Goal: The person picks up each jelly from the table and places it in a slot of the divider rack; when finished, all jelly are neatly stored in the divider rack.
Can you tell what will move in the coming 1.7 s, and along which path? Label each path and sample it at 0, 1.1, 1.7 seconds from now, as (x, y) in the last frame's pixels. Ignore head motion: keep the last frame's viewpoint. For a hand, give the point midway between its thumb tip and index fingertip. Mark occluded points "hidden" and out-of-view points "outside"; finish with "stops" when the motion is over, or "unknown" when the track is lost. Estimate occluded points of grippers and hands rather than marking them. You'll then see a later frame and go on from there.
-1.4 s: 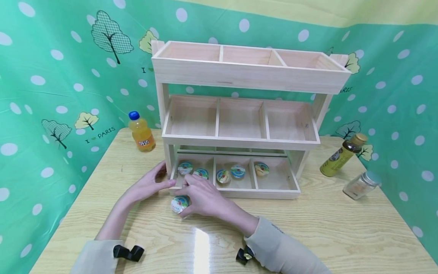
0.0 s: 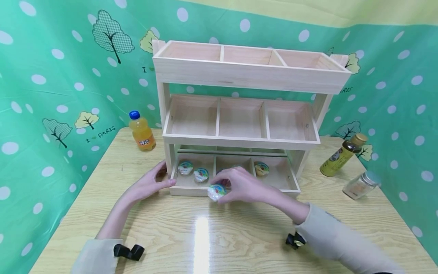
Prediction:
small jelly cup with blue and white lid: (216, 193) (275, 176) (277, 179)
right hand: (211, 196) (273, 179) (273, 182)

